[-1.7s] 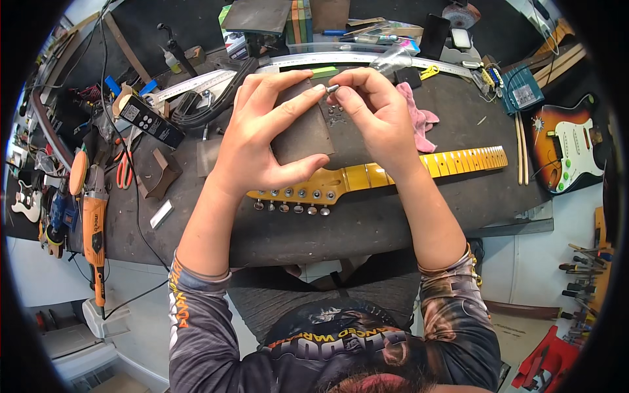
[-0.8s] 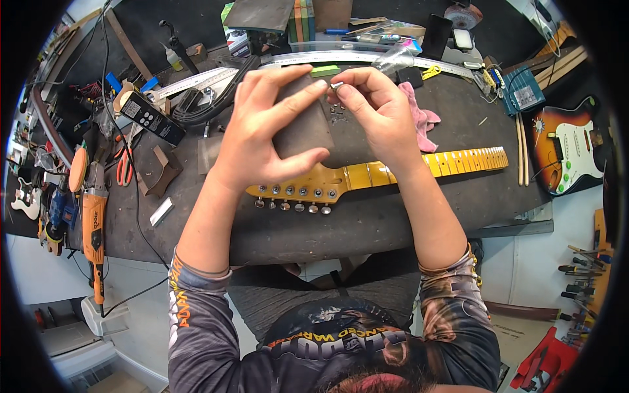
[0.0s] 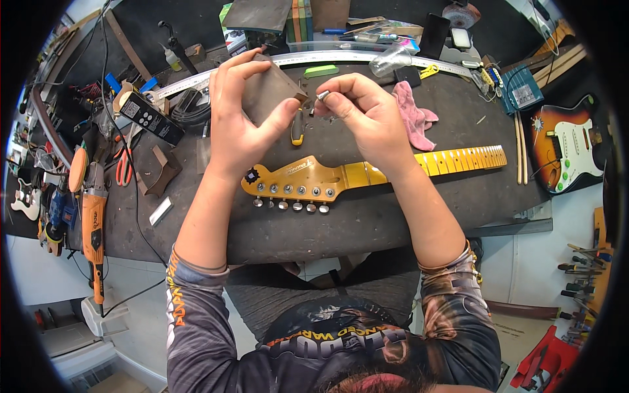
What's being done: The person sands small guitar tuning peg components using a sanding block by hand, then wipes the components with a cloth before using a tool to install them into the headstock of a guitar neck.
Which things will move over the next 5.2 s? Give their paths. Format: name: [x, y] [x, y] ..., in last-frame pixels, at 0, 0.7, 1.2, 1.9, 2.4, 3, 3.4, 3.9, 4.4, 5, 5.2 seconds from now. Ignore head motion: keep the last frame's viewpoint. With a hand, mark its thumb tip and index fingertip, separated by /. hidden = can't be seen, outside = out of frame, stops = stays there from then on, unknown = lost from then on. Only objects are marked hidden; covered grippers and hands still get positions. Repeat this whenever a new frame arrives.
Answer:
brown sanding block: [272, 92] [288, 97] [255, 82] [294, 100] [257, 84] [301, 114] [295, 106] [299, 116] [283, 85] [284, 98] [308, 125]
small metal tuner bushing: [322, 95] [304, 98] [293, 110] [305, 107] [294, 112] [301, 101] [298, 108] [304, 109] [313, 103] hidden hidden
left hand: [297, 104]/[266, 59] [299, 119]/[274, 64] [278, 97]/[246, 54] [303, 145]/[284, 71] [251, 96]/[250, 51] [300, 166]/[284, 85] [302, 155]/[271, 80] [322, 152]/[291, 95] [299, 125]/[267, 56] [310, 131]/[278, 73] [322, 161]/[305, 102]
right hand: [325, 96]/[318, 91] [313, 93]/[303, 93] [302, 103]/[291, 112] [313, 92]/[303, 109] [302, 105]/[297, 116] [308, 98]/[301, 100] [308, 98]/[299, 115] [310, 97]/[303, 117] [318, 103]/[318, 105] [307, 111]/[303, 102] [306, 106]/[306, 95]

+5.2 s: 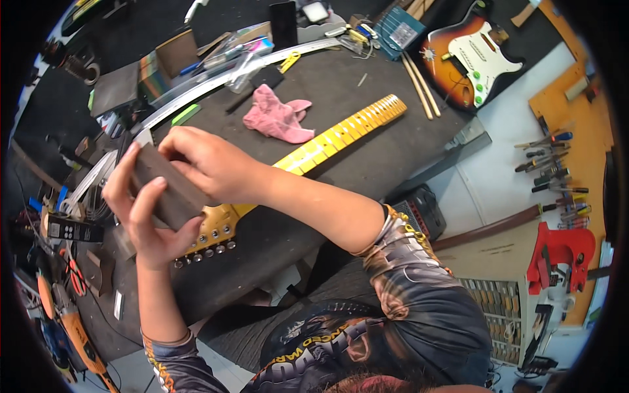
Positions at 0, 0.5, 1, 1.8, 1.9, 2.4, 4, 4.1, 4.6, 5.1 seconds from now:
brown sanding block: [170, 187] [155, 184] [142, 173] [163, 192] [153, 182] [175, 188] [168, 180] [160, 177] [186, 195] [134, 169]
small metal tuner bushing: hidden hidden [160, 176] [161, 170] hidden hidden hidden hidden hidden [171, 168]
left hand: [200, 210]/[156, 170] [187, 202]/[143, 160] [160, 205]/[116, 158] [194, 209]/[141, 178] [191, 209]/[137, 170] [207, 214]/[162, 163] [213, 218]/[169, 164] [204, 209]/[160, 157] [218, 219]/[172, 187] [169, 201]/[125, 152]
right hand: [169, 166]/[165, 156] [170, 168]/[166, 155] [163, 177]/[157, 172] [161, 162]/[167, 168] [161, 167]/[167, 168] [167, 161]/[164, 159] [180, 146]/[171, 154] [180, 147]/[171, 156] [172, 158]/[175, 175] [173, 154]/[180, 173]

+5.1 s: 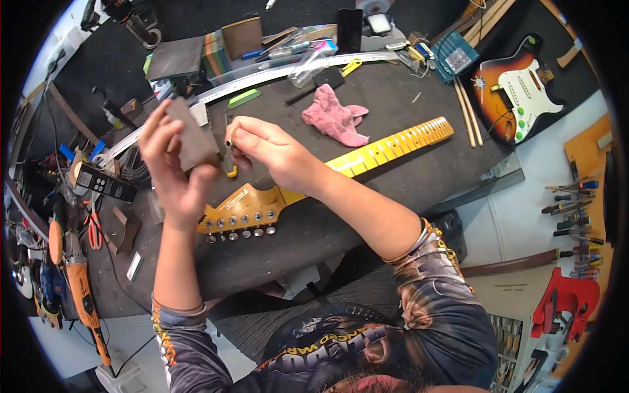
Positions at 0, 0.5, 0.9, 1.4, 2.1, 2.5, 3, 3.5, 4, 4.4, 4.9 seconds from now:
brown sanding block: [192, 136] [197, 135] [184, 135] [193, 131] [210, 121] stops
small metal tuner bushing: [228, 143] [225, 137] [233, 140] [246, 135] hidden hidden hidden hidden [265, 204] [259, 212] [260, 213]
pink cloth: [333, 116] [333, 116] [333, 116] [333, 116] [336, 114] [328, 112] [336, 111] [345, 105] stops
left hand: [223, 173]/[185, 118] [232, 159]/[196, 117] [219, 151]/[190, 106] [207, 124]/[186, 102] [227, 127]/[206, 100] [231, 127]/[210, 100] unknown
right hand: [234, 130]/[235, 150] [235, 127]/[233, 145] [238, 135]/[235, 137] [255, 128]/[249, 126] [331, 102]/[338, 102] [325, 111]/[325, 106] [330, 107]/[335, 104] [346, 96]/[339, 94] [279, 196]/[270, 190] [271, 206]/[263, 202] [274, 204]/[265, 202]

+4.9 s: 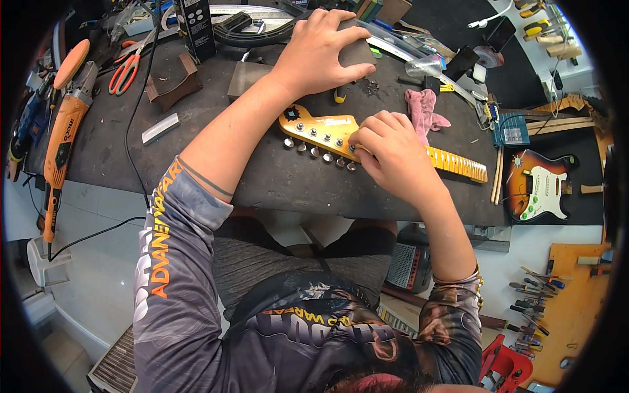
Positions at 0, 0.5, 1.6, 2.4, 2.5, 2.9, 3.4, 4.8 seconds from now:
brown sanding block: [353, 49] [353, 47] [329, 21] [395, 79] [364, 39] [331, 25] [324, 27] [382, 62]
left hand: [370, 68]/[365, 32] [369, 64]/[362, 27] [338, 2]/outside [392, 106]/[419, 53] [378, 74]/[388, 18] [350, 43]/[340, 5] [337, 18]/[334, 4] [389, 110]/[394, 43]
right hand: [364, 148]/[361, 141] [353, 146]/[359, 141] [358, 82]/[365, 79] [416, 76]/[399, 61] [415, 76]/[400, 62] [414, 78]/[399, 71] [415, 74]/[403, 84] [407, 79]/[389, 68]

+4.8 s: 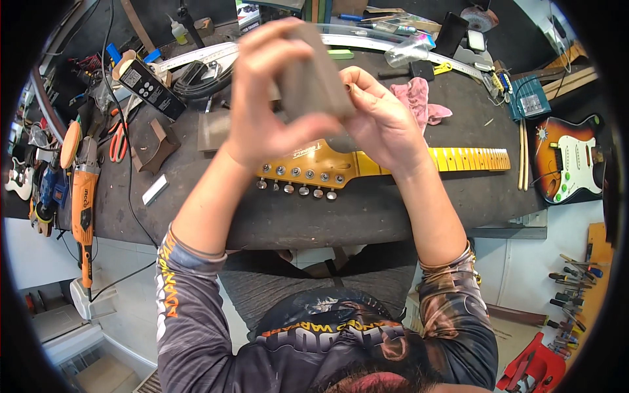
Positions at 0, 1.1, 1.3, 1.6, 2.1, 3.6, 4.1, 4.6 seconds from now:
brown sanding block: [314, 79] [326, 90] [318, 76] [344, 113] [298, 71] [299, 71] [286, 64] [342, 123]
left hand: [344, 131]/[318, 50] [355, 143]/[351, 73] [339, 113]/[320, 43] [357, 145]/[353, 73] [332, 104]/[305, 38] [323, 94]/[305, 39] [322, 94]/[296, 33] [354, 158]/[347, 77]
right hand: [362, 83]/[339, 76] [356, 81]/[332, 71] [356, 84]/[336, 79] [356, 81]/[335, 76] [351, 90]/[333, 84] [343, 86]/[337, 81] [353, 86]/[331, 78] [358, 85]/[334, 75]

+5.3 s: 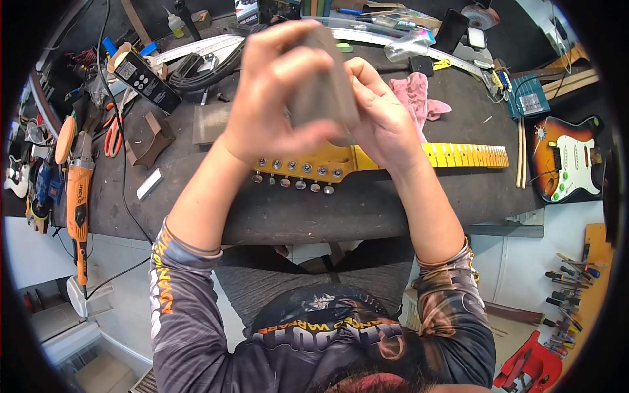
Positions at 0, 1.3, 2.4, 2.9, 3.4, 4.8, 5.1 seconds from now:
brown sanding block: [322, 84] [314, 68] [345, 121] [281, 51] [348, 131] [306, 65] [294, 60]
left hand: [341, 135]/[332, 59] [339, 126]/[322, 50] [349, 162]/[343, 89] [312, 71]/[285, 22] [356, 170]/[356, 103] [347, 122]/[334, 55] [324, 82]/[294, 29]
right hand: [358, 76]/[337, 71] [360, 77]/[341, 80] [352, 79]/[329, 77] [358, 75]/[344, 83] [355, 72]/[328, 67] [356, 81]/[335, 78] [356, 77]/[338, 80]

